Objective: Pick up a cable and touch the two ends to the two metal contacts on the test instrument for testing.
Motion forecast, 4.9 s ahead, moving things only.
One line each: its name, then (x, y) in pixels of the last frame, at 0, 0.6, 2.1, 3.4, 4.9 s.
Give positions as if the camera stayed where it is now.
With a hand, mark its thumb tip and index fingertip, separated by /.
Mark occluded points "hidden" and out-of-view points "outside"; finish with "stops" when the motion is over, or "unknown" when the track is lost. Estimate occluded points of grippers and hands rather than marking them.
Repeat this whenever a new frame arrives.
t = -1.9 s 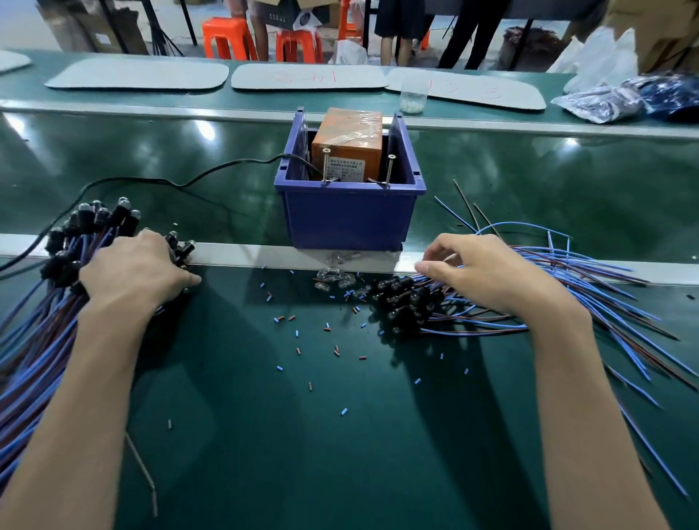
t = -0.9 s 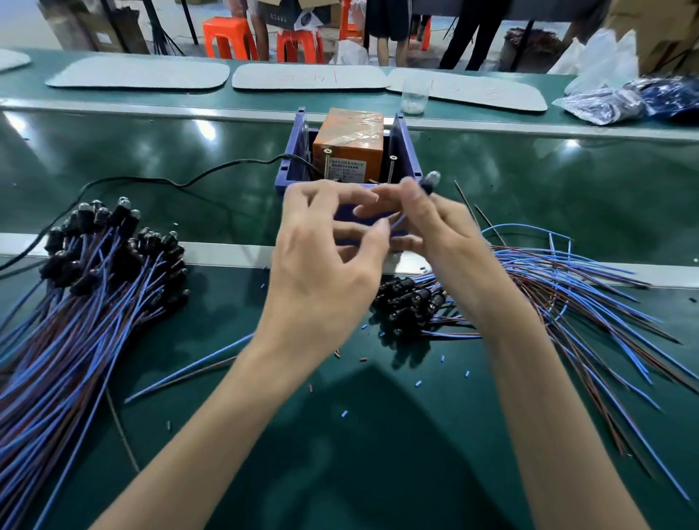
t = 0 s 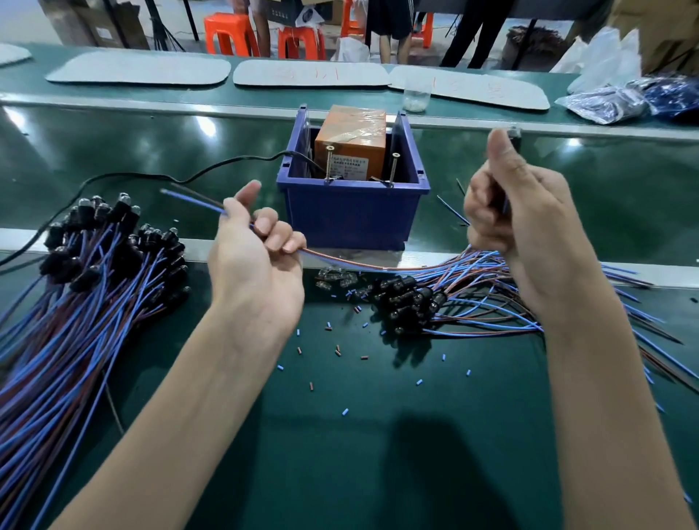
blue and brown cable with bulb: (371, 268) (419, 333) (393, 330) (359, 323) (371, 321)
left hand: (233, 199)/(263, 185) (414, 235)/(423, 299) (386, 221)/(386, 257) (353, 208)/(354, 246) (351, 190)/(356, 228)
right hand: (486, 133)/(489, 203) (462, 160)/(440, 185) (411, 188)/(418, 206) (386, 200)/(393, 218) (388, 184)/(397, 195)

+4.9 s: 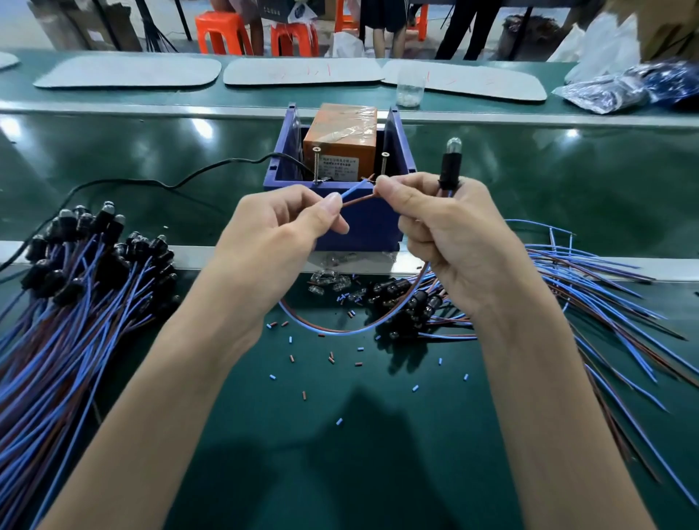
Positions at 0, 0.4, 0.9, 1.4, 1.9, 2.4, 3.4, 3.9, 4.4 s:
blue and brown cable with bulb: (360, 330) (361, 322) (379, 339) (382, 337) (390, 294) (385, 285) (382, 280) stops
left hand: (336, 194)/(342, 234) (306, 170)/(321, 199) (340, 186)/(366, 179) (319, 177)/(343, 173) (271, 218)/(283, 189) (280, 205)/(295, 200) (283, 204)/(297, 196) (286, 212)/(306, 204) (289, 212)/(307, 202)
right hand: (376, 186)/(384, 197) (424, 147)/(403, 177) (359, 199)/(347, 224) (385, 195)/(392, 206) (440, 190)/(426, 173) (432, 197)/(414, 186) (424, 192)/(406, 187) (427, 197)/(411, 191) (427, 197)/(412, 192)

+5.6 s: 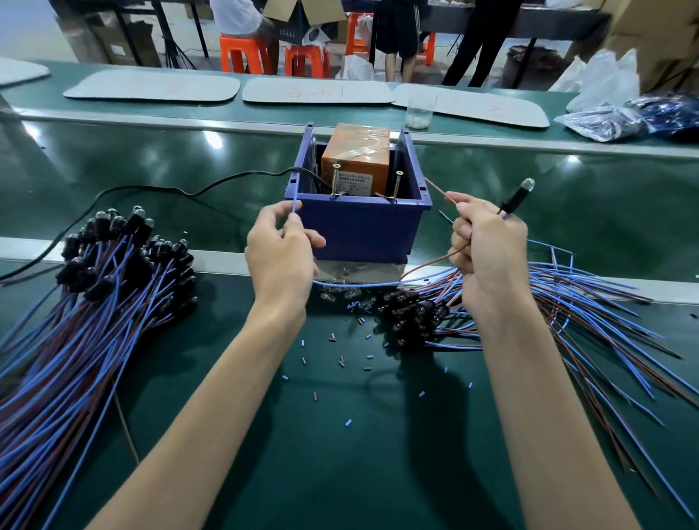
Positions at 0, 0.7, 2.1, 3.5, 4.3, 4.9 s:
blue and brown cable with bulb: (400, 282) (383, 298) (399, 272) hidden hidden hidden
left hand: (286, 215)/(302, 203) (310, 218)/(330, 211) (309, 219)/(327, 215) (244, 237)/(240, 233) (201, 266)/(194, 249) (205, 282)/(205, 263)
right hand: (457, 210)/(443, 196) (432, 219)/(409, 208) (485, 181)/(440, 223) (454, 265)/(429, 261) (415, 261)/(410, 255) (388, 259)/(381, 248)

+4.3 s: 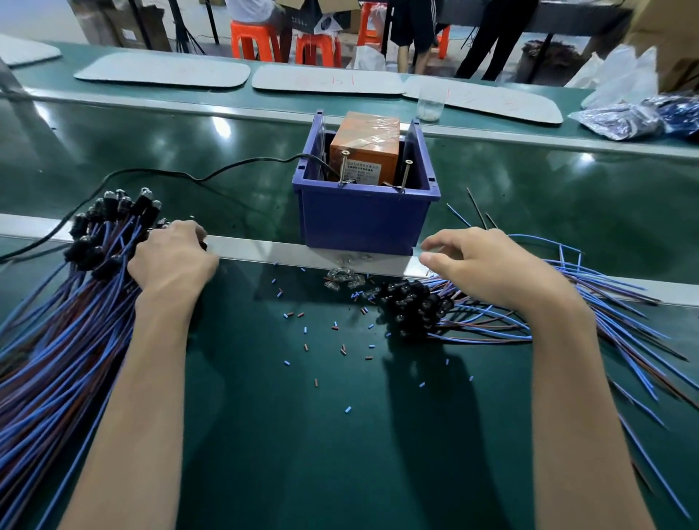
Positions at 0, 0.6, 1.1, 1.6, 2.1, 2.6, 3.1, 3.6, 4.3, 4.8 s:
blue and brown cable with bulb: hidden hidden (183, 209) (277, 141) (365, 205) (361, 224) (388, 270) (401, 338) (397, 344) (387, 337)
left hand: (206, 250)/(200, 233) (210, 265)/(210, 247) (188, 218)/(181, 205) (291, 128)/(271, 109) (352, 152)/(365, 148) (295, 211)/(338, 211) (264, 205)/(284, 199) (389, 228)/(391, 269) (395, 239)/(393, 280) (391, 235)/(384, 263)
right hand: (421, 251)/(415, 245) (394, 247)/(386, 236) (347, 260)/(339, 248) (324, 244)/(316, 216) (377, 187)/(362, 186) (443, 152)/(429, 198) (462, 178)/(455, 210) (416, 206)/(414, 210) (396, 221)/(405, 226) (394, 223)/(407, 237)

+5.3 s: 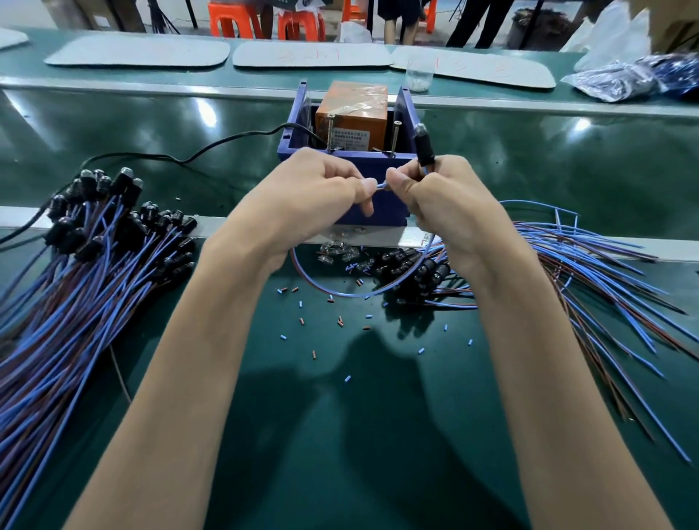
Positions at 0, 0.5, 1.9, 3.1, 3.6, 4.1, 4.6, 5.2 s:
blue and brown cable with bulb: (369, 294) (372, 286) (405, 292) (402, 260) (399, 253) (399, 256) (398, 252) (396, 248)
left hand: (377, 181)/(369, 217) (351, 149)/(353, 187) (355, 156)/(364, 137) (308, 157)/(313, 133) (288, 160)/(302, 146) (288, 169)/(315, 153) (282, 174)/(309, 157) (281, 178)/(309, 161)
right hand: (385, 174)/(395, 189) (387, 170)/(385, 189) (433, 136)/(419, 152) (454, 164)/(439, 152) (443, 168)/(429, 153) (440, 167)/(423, 156) (440, 168)/(420, 161) (437, 167)/(423, 166)

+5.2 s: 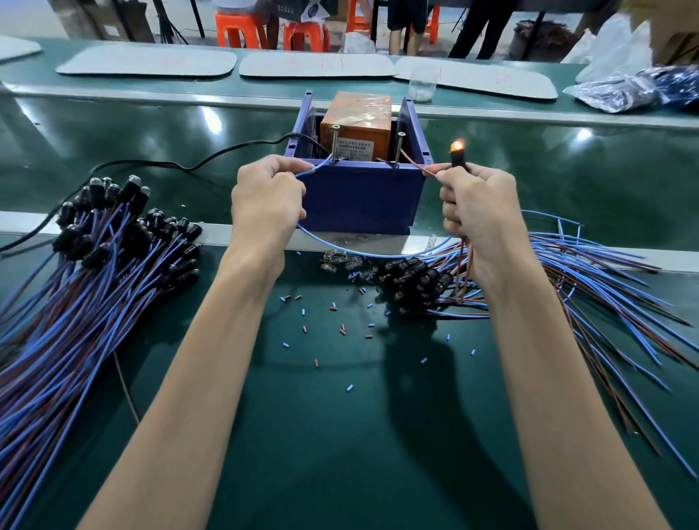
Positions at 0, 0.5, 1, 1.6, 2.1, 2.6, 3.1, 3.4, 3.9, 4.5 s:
blue and brown cable with bulb: (400, 257) (399, 256) (394, 259) (388, 265) (383, 269) (388, 263) (393, 248) (400, 261) (398, 260) (555, 152)
left hand: (286, 186)/(313, 169) (284, 187)/(314, 167) (278, 177)/(312, 163) (280, 173)/(314, 161) (281, 174)/(313, 164) (281, 175)/(311, 163) (264, 168)/(292, 151) (291, 170)/(315, 159) (283, 174)/(311, 161) (354, 222)/(381, 239)
right hand: (441, 176)/(427, 176) (441, 176)/(430, 178) (429, 178)/(423, 182) (417, 180)/(401, 181) (408, 186)/(391, 186) (418, 177)/(398, 173) (439, 174)/(421, 168) (443, 174)/(430, 166) (439, 170)/(423, 168) (623, 116)/(612, 86)

